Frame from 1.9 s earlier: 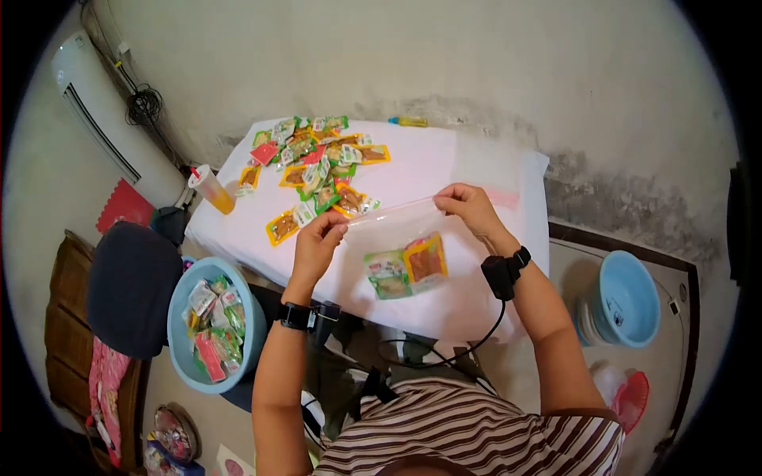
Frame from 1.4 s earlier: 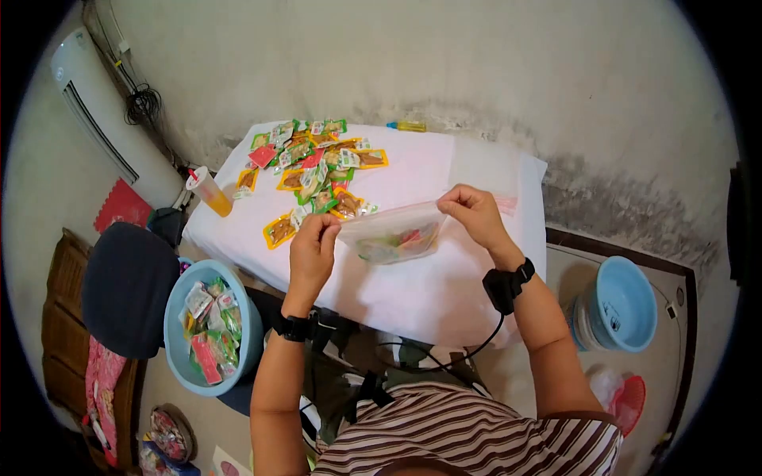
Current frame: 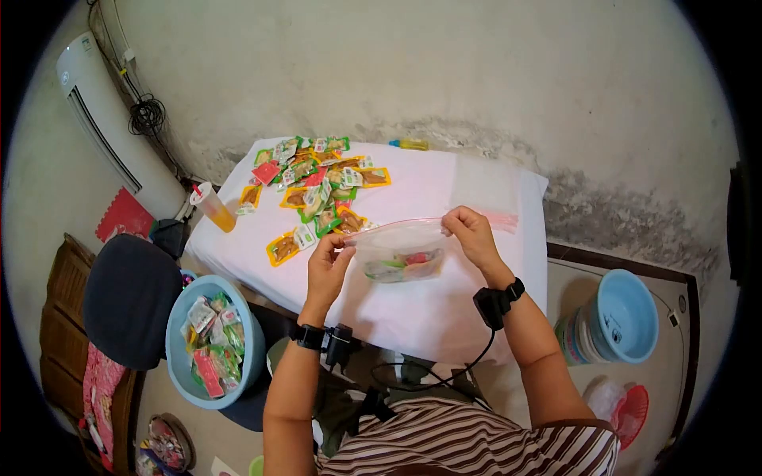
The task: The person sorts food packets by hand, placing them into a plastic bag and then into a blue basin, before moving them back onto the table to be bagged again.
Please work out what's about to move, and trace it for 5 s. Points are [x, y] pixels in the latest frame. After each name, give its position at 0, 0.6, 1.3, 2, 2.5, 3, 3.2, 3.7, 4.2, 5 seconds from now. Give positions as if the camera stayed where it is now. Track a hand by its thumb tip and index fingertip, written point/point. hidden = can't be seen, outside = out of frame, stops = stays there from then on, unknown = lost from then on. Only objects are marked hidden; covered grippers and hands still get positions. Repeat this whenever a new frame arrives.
clear zip bag filled with snack packets: [400, 252] [398, 258] [400, 259] [398, 258] [401, 258] [419, 260] [408, 248] [407, 243] [415, 292] [410, 285]
left hand: [349, 243]/[350, 240] [345, 242]/[347, 244] [345, 243]/[347, 242] [342, 242]/[345, 240] [362, 228]/[354, 211] [418, 238]/[416, 234] [374, 228]/[372, 225] [357, 260]/[363, 257] [379, 296]/[381, 299] [393, 302]/[402, 282]
right hand: [444, 216]/[442, 222] [446, 231]/[444, 230] [445, 234]/[444, 231] [442, 230]/[442, 228] [439, 231]/[441, 229] [433, 233]/[429, 227] [437, 213]/[435, 211] [450, 237]/[446, 233] [450, 286]/[450, 291] [447, 297]/[436, 278]

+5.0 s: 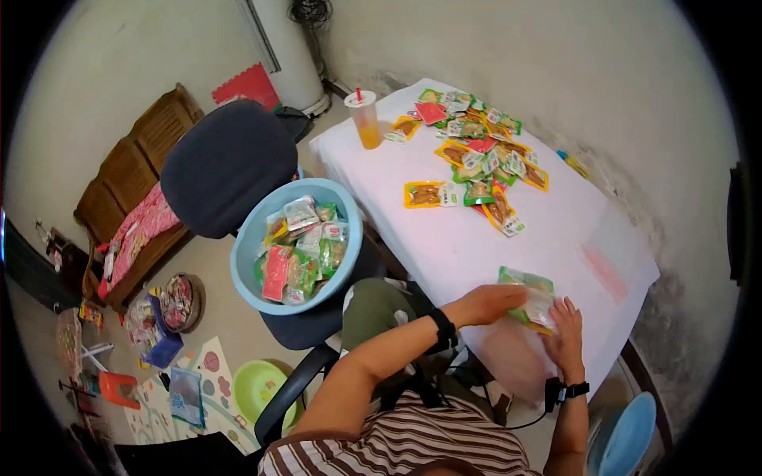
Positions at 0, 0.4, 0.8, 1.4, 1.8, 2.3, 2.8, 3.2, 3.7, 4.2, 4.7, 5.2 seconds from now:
clear zip bag filled with snack packets: [527, 299] [493, 291] [379, 295] [256, 247] [256, 246] [257, 236] [284, 237] stops
clear zip bag: [619, 256] [619, 256] [619, 256] [619, 256] [619, 256] [619, 256] [619, 256] [619, 256] [617, 243] [595, 211] [496, 235] [494, 249]
left hand: [504, 305]/[524, 293] [468, 267]/[478, 270] [365, 290]/[372, 280] [260, 257]/[272, 248] [250, 261]/[258, 253] [283, 244]/[269, 224] [284, 213]/[278, 201] [481, 263]/[486, 260] [474, 264]/[477, 262] [531, 260]/[543, 238] [498, 280]/[498, 278] [492, 255]/[492, 252]
right hand: [548, 329]/[553, 308] [527, 255]/[523, 261] [416, 248]/[417, 260] [286, 223]/[282, 214] [262, 224]/[267, 216] [288, 208]/[288, 199] [561, 271]/[561, 266] [616, 274]/[616, 274] [621, 263]/[620, 264] [588, 246]/[591, 247] [514, 272]/[533, 259] [516, 273]/[523, 261]

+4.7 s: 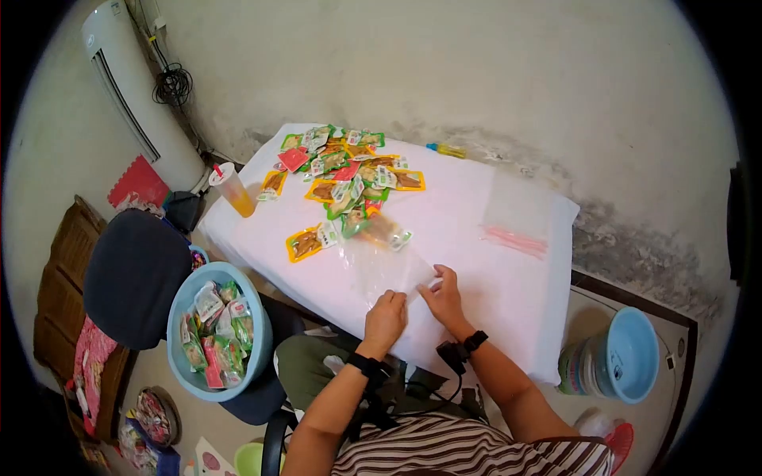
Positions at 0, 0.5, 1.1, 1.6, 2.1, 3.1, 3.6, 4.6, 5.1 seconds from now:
clear zip bag: [383, 262] [387, 275] [402, 267] [394, 284] [342, 292] [313, 305] [328, 231] [341, 252] [366, 274]
yellow snack packet: [311, 242] [311, 242] [311, 242] [311, 242] [311, 242] [315, 241] [394, 252] stops
red snack packet: hidden hidden hidden hidden hidden [398, 193] [398, 193] [448, 184] [460, 289]
left hand: [403, 301]/[403, 299] [384, 284]/[383, 280] [408, 305]/[407, 296] [394, 325]/[393, 318] [337, 331]/[335, 324] [284, 343]/[282, 342] [301, 272]/[299, 267] [342, 289]/[341, 280] [362, 315]/[361, 303]
right hand: [419, 286]/[433, 267] [423, 285]/[426, 271] [445, 284]/[446, 277] [450, 296]/[441, 277] [407, 270]/[406, 235] [326, 259]/[313, 238] [401, 256]/[397, 247] [460, 189]/[464, 187] [486, 309]/[480, 298]

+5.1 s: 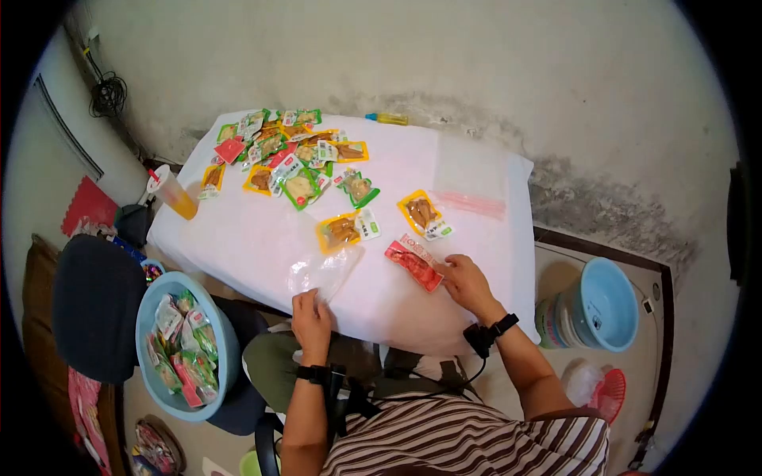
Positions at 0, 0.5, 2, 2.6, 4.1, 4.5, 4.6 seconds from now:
clear zip bag: [316, 258] [297, 254] [317, 266] [311, 270] [323, 263] [318, 265] [317, 267]
yellow snack packet: [346, 230] [346, 230] [346, 230] [346, 230] [348, 232] [407, 259] [406, 289]
red snack packet: [416, 262] [350, 306] [329, 264] [314, 260] [303, 240] stops
left hand: [319, 302]/[315, 290] [320, 296]/[316, 286] [334, 316]/[338, 307] [327, 319]/[330, 311] [327, 310]/[325, 303] stops
right hand: [449, 277]/[440, 267] [405, 298]/[392, 293] [366, 282]/[366, 279] [347, 272]/[343, 260] [365, 229]/[369, 212] [426, 256]/[428, 248] [428, 280]/[429, 269]

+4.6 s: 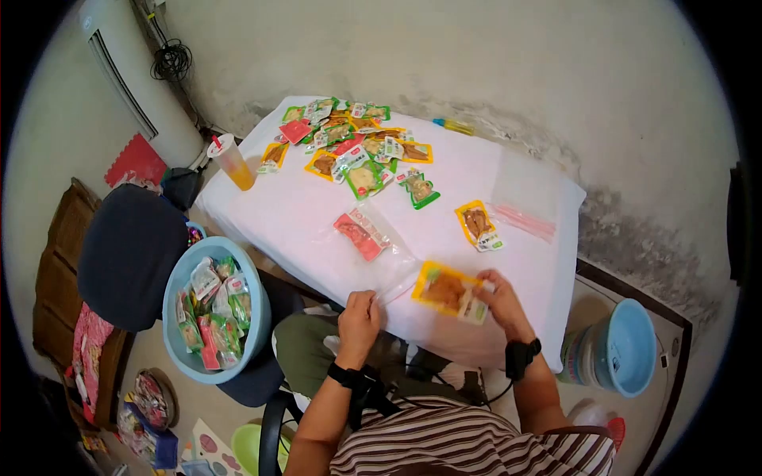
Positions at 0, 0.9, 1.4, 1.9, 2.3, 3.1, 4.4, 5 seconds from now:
clear zip bag: [370, 256] [361, 252] [358, 253] [366, 240] stops
yellow snack packet: [451, 293] [373, 279] [338, 255] [336, 236] stops
small green snack packet: [419, 188] [419, 188] [419, 188] [419, 188] [419, 188] [419, 188] [419, 188] [410, 212]
green packet with pale snack: [362, 175] [362, 175] [362, 175] [362, 175] [362, 175] [387, 171] [437, 272] [437, 272]
left hand: [374, 300]/[372, 292] [376, 306]/[375, 300] [378, 306]/[377, 302] [376, 289]/[376, 283] [381, 297]/[379, 293] [383, 295]/[379, 295] [380, 289]/[377, 285] [381, 286]/[378, 283]
right hand: [473, 288]/[476, 277] [398, 277]/[397, 271] [368, 264]/[366, 260] [377, 259]/[369, 247] [443, 226]/[441, 226] [400, 175]/[403, 174] [422, 202]/[432, 203] [417, 198]/[425, 191]

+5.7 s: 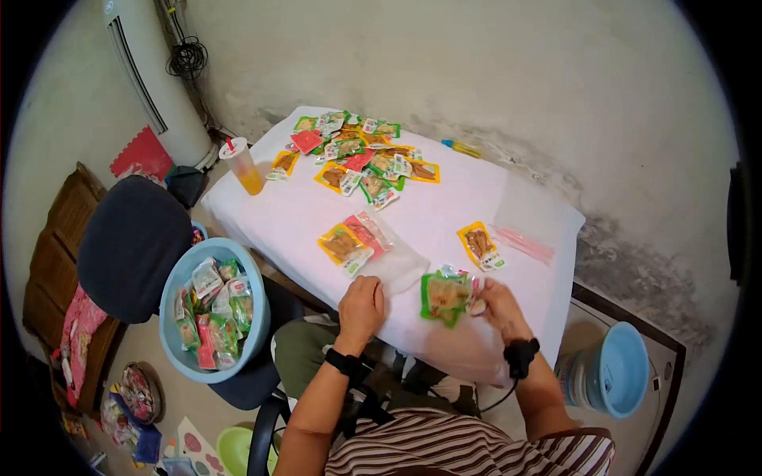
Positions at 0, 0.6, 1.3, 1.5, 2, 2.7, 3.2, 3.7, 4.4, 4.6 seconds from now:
small green snack packet: [450, 295] [364, 260] [344, 249] stops
green packet with pale snack: [449, 275] [449, 275] [449, 275] [449, 275] [452, 293] [442, 316] [383, 262] [371, 238] stops
left hand: [379, 285]/[377, 282] [381, 290]/[380, 289] [379, 297]/[378, 294] [377, 298]/[377, 297] [375, 301]/[374, 297] [384, 288]/[383, 285] [380, 290]/[383, 279] stops
right hand: [474, 288]/[470, 285] [386, 266]/[383, 259] [361, 256]/[368, 256] [363, 251]/[361, 256] [462, 274]/[468, 266] [457, 303]/[453, 296] [395, 276]/[394, 263] [384, 255]/[379, 251] [385, 245]/[385, 233] [389, 262]/[388, 246]

